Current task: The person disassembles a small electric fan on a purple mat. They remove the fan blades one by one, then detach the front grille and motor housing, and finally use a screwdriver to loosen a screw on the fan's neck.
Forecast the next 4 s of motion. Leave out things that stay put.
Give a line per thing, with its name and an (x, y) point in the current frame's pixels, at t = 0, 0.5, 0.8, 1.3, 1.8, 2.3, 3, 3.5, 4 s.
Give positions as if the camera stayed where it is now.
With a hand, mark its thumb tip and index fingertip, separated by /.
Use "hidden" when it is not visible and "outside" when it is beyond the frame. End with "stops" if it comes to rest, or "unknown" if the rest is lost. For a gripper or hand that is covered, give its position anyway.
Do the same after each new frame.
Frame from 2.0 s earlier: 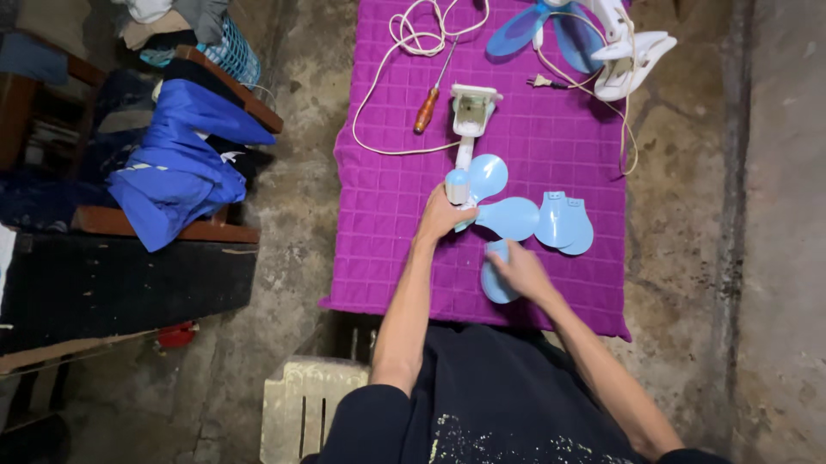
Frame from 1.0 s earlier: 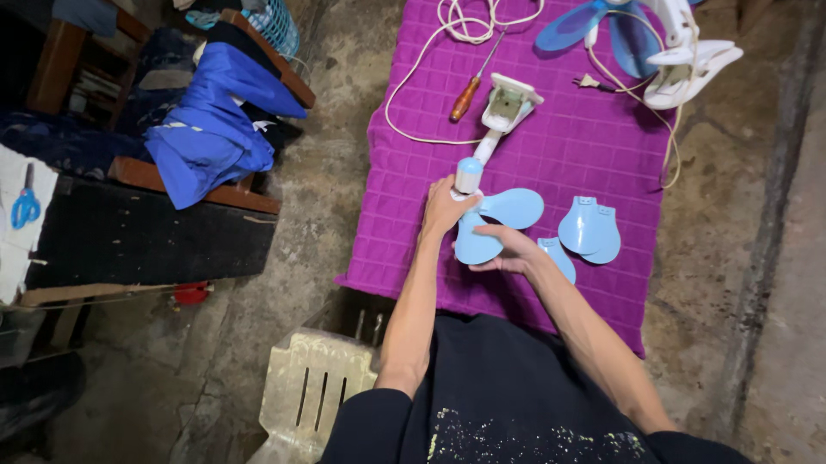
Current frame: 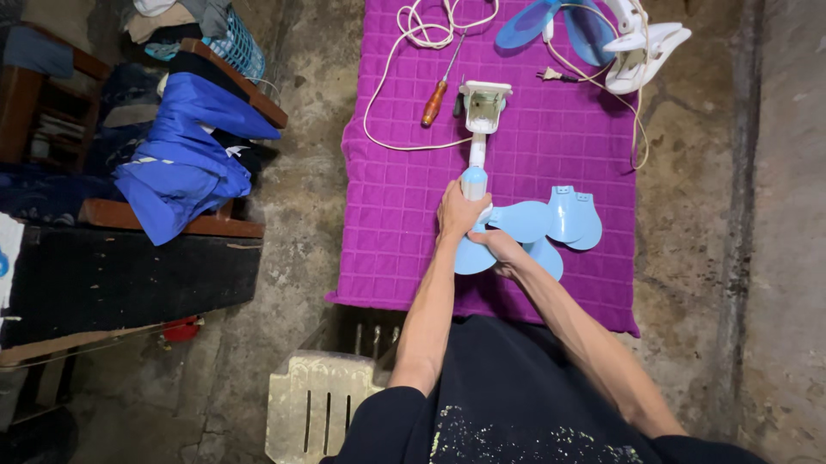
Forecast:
white and blue clip fan body: (478, 152) (472, 152) (474, 151) (468, 155) (472, 159) (476, 159) (468, 161) (463, 155) (460, 157)
light blue fan blade: (546, 259) (546, 259) (546, 259) (546, 259) (573, 282) hidden hidden hidden hidden
light blue fan blade: (472, 254) (486, 254) (481, 286) (533, 272) (541, 263) (562, 214) hidden hidden hidden
light blue fan blade: (524, 220) (524, 212) (522, 216) (513, 221) (512, 230) (514, 236) (486, 250) stops
left hand: (491, 197)/(472, 180) (490, 194)/(471, 181) (489, 194)/(470, 178) (479, 201)/(459, 188) (484, 209)/(459, 183) (484, 213)/(454, 185) (476, 204)/(454, 188) (472, 198)/(450, 183) (469, 197)/(448, 183)
right hand: (470, 233)/(461, 235) (479, 236)/(472, 237) (477, 268)/(473, 264) (527, 260)/(555, 246) (547, 252)/(558, 241) (563, 208)/(590, 185) (481, 244)/(474, 247) stops

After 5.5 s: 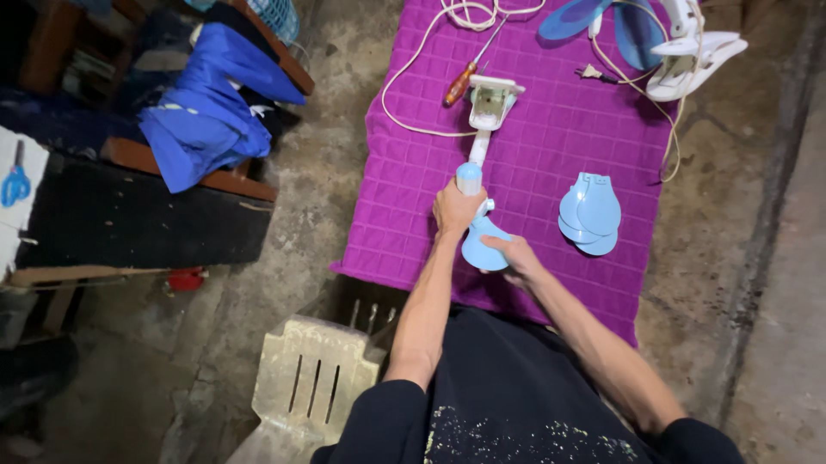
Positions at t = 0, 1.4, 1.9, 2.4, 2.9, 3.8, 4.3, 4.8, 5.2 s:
white and blue clip fan body: (479, 148) (490, 152) (486, 151) (490, 154) (493, 154) (485, 153) (487, 153) (480, 152) (462, 144)
light blue fan blade: (485, 246) (485, 247) (480, 254) (503, 252) (500, 251) (565, 240) (583, 220) stops
left hand: (485, 188)/(469, 179) (489, 194)/(472, 176) (490, 193)/(471, 176) (490, 193)/(473, 179) (490, 193)/(475, 179) (489, 193)/(469, 183) (493, 192)/(460, 183) (475, 182)/(456, 180) (430, 171)/(446, 178)
right hand: (484, 237)/(477, 237) (477, 230)/(467, 234) (474, 234)/(466, 239) (483, 235)/(470, 239) (483, 235)/(469, 239) (567, 216)/(586, 211) (607, 224)/(605, 220) (649, 378)/(627, 371) (537, 165)/(533, 173)

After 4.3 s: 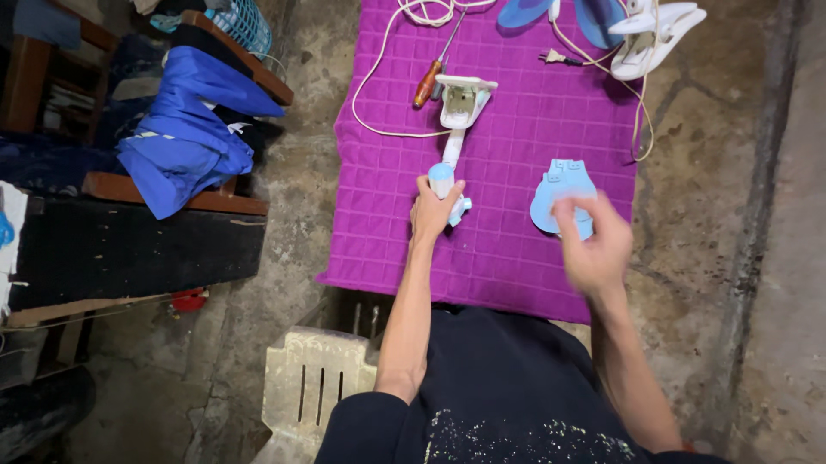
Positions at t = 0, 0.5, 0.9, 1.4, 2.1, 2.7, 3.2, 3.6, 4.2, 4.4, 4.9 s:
white and blue clip fan body: (453, 147) (447, 146) (428, 140) (437, 153) (446, 143) (446, 139) (471, 161) (477, 190) (457, 188) stops
small dark-handled screwdriver: (443, 77) (443, 77) (443, 77) (443, 77) (443, 77) (484, 77) (531, 76) (489, 197) (473, 217) (469, 219) (467, 212)
left hand: (463, 185)/(431, 179) (444, 178)/(427, 177) (399, 171)/(417, 176) (398, 167)/(413, 179) (416, 168)/(404, 169) (420, 158)/(409, 164) (456, 194)/(452, 193) (459, 183)/(468, 202) (440, 183)/(449, 207) (449, 192)/(456, 210) (447, 190)/(458, 205)
right hand: (564, 210)/(563, 206) (571, 373)/(553, 367) (487, 159)/(485, 167) (519, 136)/(510, 143) (487, 51)/(497, 60) (454, 49)/(472, 52) (539, 66)/(533, 60) (484, 202)/(484, 193) (468, 219)/(474, 215) (462, 217)/(469, 216) (460, 212)/(469, 212)

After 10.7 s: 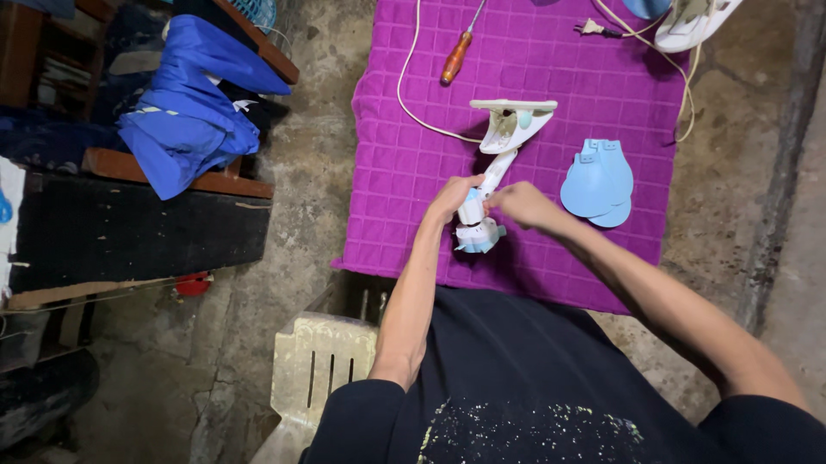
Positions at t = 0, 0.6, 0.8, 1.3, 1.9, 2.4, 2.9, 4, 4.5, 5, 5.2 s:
white and blue clip fan body: (497, 170) (497, 173) (499, 170) (498, 171) (495, 173) (496, 173) (496, 181) (517, 173) (521, 169) (524, 162) (515, 166)
small dark-handled screwdriver: (494, 200) (495, 203) (502, 204) (492, 201) (494, 201) (496, 201) (507, 209) (527, 189) (530, 183) (525, 178) (518, 175)
left hand: (482, 176)/(489, 192) (483, 178)/(488, 191) (483, 178)/(489, 193) (483, 177)/(489, 193) (480, 179)/(484, 195) (474, 188)/(485, 193) (471, 185)/(487, 196) (507, 200)/(504, 197) (487, 185)/(492, 173) (486, 177)/(454, 155) (501, 206)/(475, 174)
right hand: (495, 198)/(495, 204) (498, 210)/(498, 201) (498, 205)/(496, 207) (496, 206)/(499, 201) (499, 213)/(499, 200) (498, 203)/(494, 203) (511, 213)/(507, 207) (522, 192)/(511, 206) (524, 184)/(509, 195) (519, 178)/(504, 189) (511, 177)/(509, 196)

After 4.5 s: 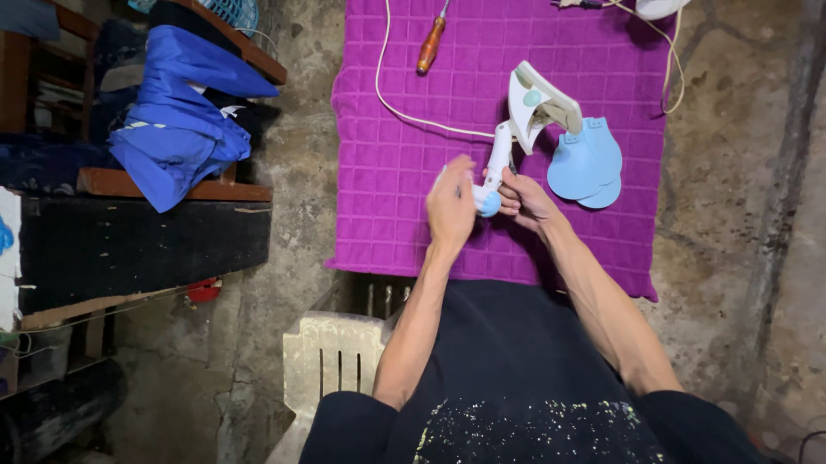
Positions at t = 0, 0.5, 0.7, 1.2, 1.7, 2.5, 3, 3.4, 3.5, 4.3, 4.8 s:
white and blue clip fan body: (499, 155) (501, 147) (495, 151) (471, 140) (474, 141) (478, 147) (480, 146) (491, 151) (494, 149) (501, 142) (497, 134)
small dark-handled screwdriver: (512, 168) (505, 163) (499, 160) (480, 165) (469, 168) (478, 177) (480, 175) (495, 185) (496, 183) hidden hidden
left hand: (464, 174)/(469, 161) (462, 167)/(429, 147) (480, 194)/(451, 164) (451, 146)/(454, 145) (455, 148)/(455, 146) (466, 160)/(470, 158) (468, 160)/(472, 158) (483, 169)/(480, 158) (487, 169)/(482, 157) (498, 161)/(491, 156) (498, 160)/(485, 146)
right hand: (506, 169)/(492, 182) (500, 163)/(486, 176) (491, 163)/(492, 182) (482, 173)/(468, 170) (472, 171)/(461, 165) (484, 174)/(473, 184) (478, 180)/(481, 176) (499, 183)/(490, 188) (501, 186)/(497, 178) (510, 178)/(513, 193) (502, 181)/(492, 189)

